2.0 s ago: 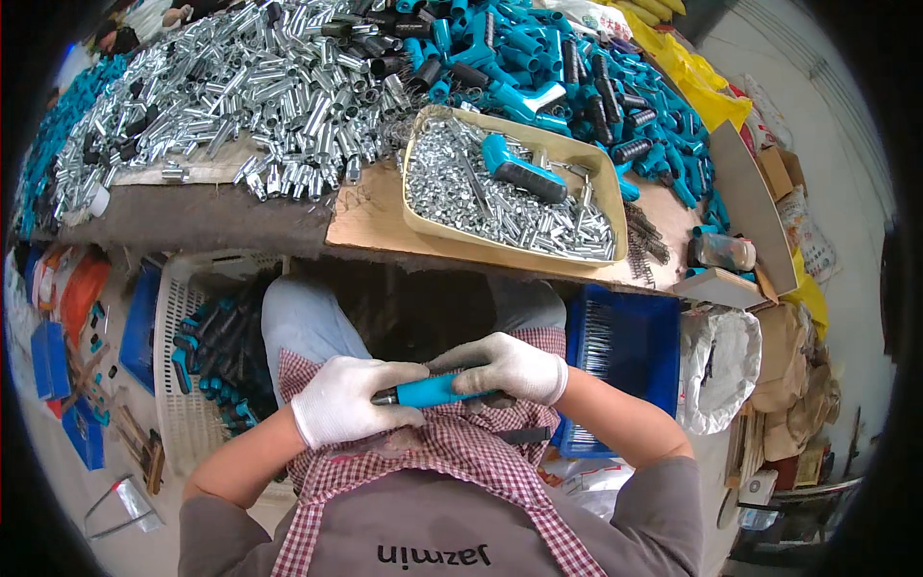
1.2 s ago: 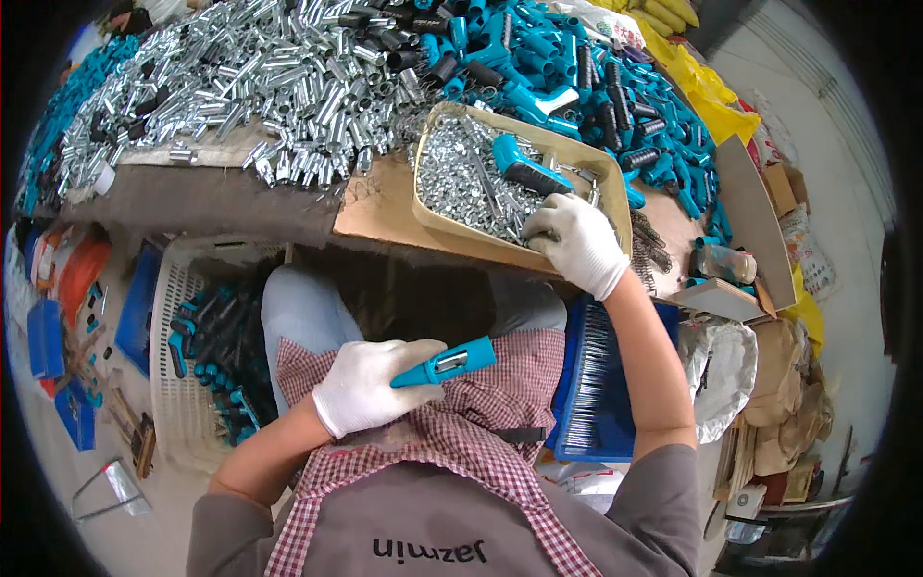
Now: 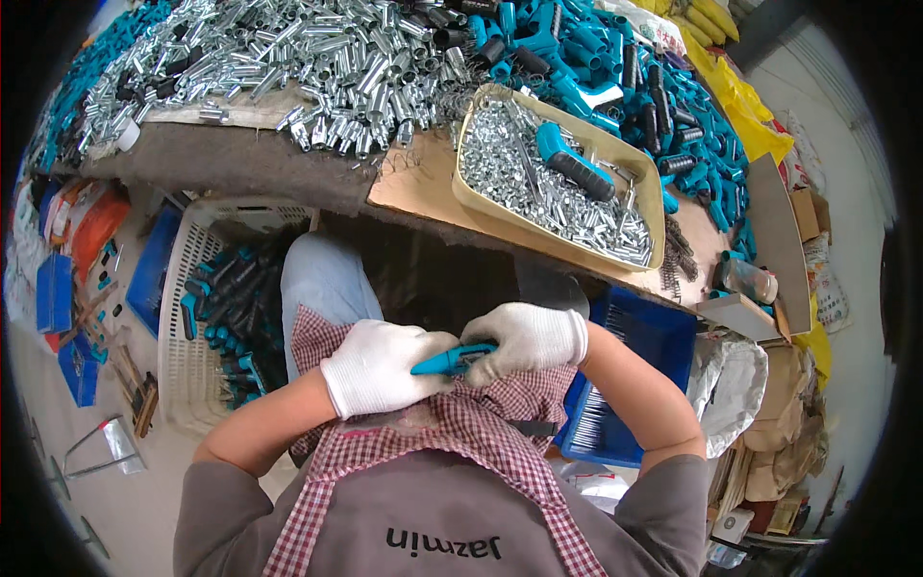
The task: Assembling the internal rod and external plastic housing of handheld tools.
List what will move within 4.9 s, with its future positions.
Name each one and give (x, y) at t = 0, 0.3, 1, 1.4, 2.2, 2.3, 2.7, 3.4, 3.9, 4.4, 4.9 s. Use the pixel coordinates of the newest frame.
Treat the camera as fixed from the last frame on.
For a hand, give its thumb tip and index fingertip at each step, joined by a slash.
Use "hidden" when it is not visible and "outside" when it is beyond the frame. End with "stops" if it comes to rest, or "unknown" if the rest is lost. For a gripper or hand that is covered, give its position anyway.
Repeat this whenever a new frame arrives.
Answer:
teal tool barrel with metal rod: (453, 359) (451, 373) (460, 378) (455, 373) (454, 357) (454, 360) (463, 336) (451, 338) (442, 306) stops
left hand: (448, 383)/(448, 352) (447, 395)/(449, 362) (452, 403)/(457, 370) (435, 401)/(452, 354) (434, 389)/(457, 344) (432, 387)/(457, 344) (431, 360)/(444, 320) (437, 370)/(435, 324) (422, 341)/(426, 287) (422, 333)/(442, 252) (428, 344)/(427, 267)
right hand: (472, 385)/(471, 355) (458, 395)/(461, 368) (459, 401)/(467, 379) (468, 394)/(475, 374) (467, 366)/(470, 362) (466, 368)/(468, 361) (481, 303)/(477, 298) (514, 184)/(517, 179) (513, 200)/(511, 194) (449, 330)/(445, 287) (479, 270)/(472, 257)

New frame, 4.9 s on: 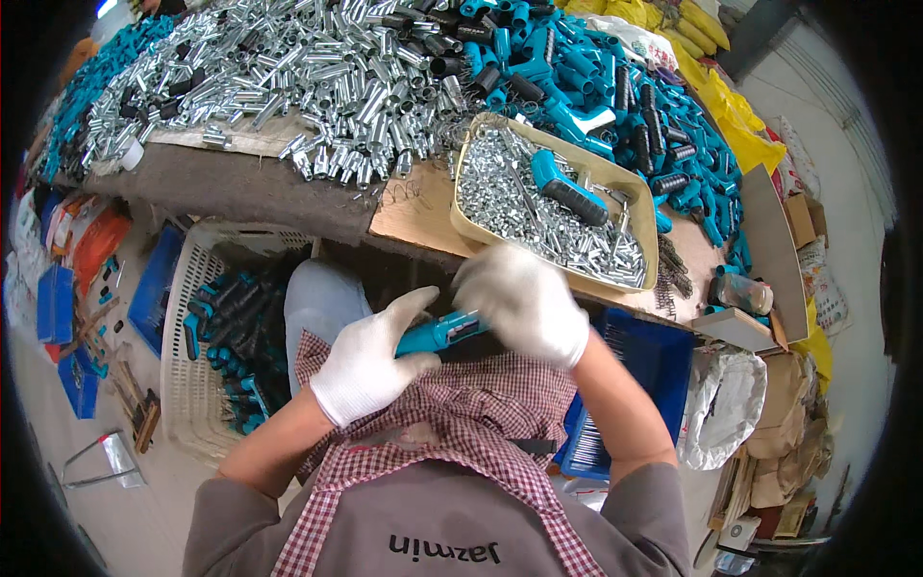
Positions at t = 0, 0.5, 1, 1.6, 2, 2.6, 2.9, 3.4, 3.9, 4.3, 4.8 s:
teal tool barrel with metal rod: (441, 332) (441, 325) (441, 292) (415, 274) (411, 295) (473, 330) (473, 342) (464, 335) (483, 362) (462, 359) (474, 357)
black plastic sleeve: (528, 89) (528, 89) (528, 89) (528, 89) (534, 74) (543, 270) (541, 278) (539, 301) (542, 315) (497, 346) (490, 354)
left hand: (430, 368)/(428, 295) (420, 361)/(422, 316) (426, 321)/(434, 287) (400, 301)/(412, 272) (393, 315)/(408, 290) (456, 348)/(459, 322) (459, 361)/(463, 335) (449, 352)/(455, 328) (479, 366)/(479, 353) (498, 381)/(479, 315) (482, 386)/(479, 329)
right hand: (477, 298)/(470, 285) (523, 211)/(521, 202) (449, 311)/(454, 302) (476, 187)/(472, 167) (535, 86)/(544, 70) (571, 284)/(547, 229) (576, 291)/(545, 233) (536, 302)/(535, 268) (543, 302)/(536, 267) (515, 350)/(521, 302) (666, 282)/(667, 274)

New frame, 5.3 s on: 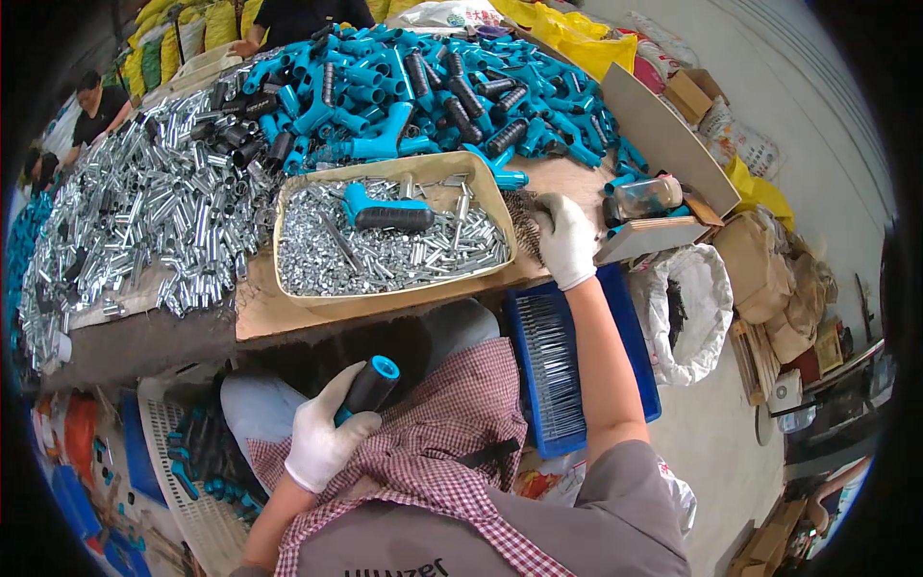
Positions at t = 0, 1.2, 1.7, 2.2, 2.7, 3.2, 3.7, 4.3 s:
teal tool barrel with metal rod: (361, 395) (331, 387) (324, 389) (312, 390) (316, 412) (322, 413) (298, 422) (284, 434)
black plastic sleeve: (369, 387) (336, 379) (329, 385) (319, 386) (324, 404) (320, 407) (292, 416) (281, 432)
dark coil spring: hidden hidden hidden (352, 332) (354, 391) (364, 365) (339, 377) (336, 409)
teal and black pistol-grip handle: (379, 212) (379, 212) (379, 212) (379, 212) (379, 212) (382, 206) (404, 367) (398, 382)
left hand: (379, 421)/(358, 370) (351, 408)/(326, 358) (342, 413)/(322, 364) (331, 406)/(303, 356) (337, 441)/(314, 384) (345, 440)/(317, 380) (320, 446)/(290, 391) (308, 460)/(282, 404)
right hand: (539, 214)/(541, 205) (441, 247)/(440, 227) (449, 230)/(445, 222) (401, 316)/(396, 299) (361, 392)/(355, 377) (402, 225)/(388, 185) (407, 347)/(384, 332) (391, 382)/(372, 367)

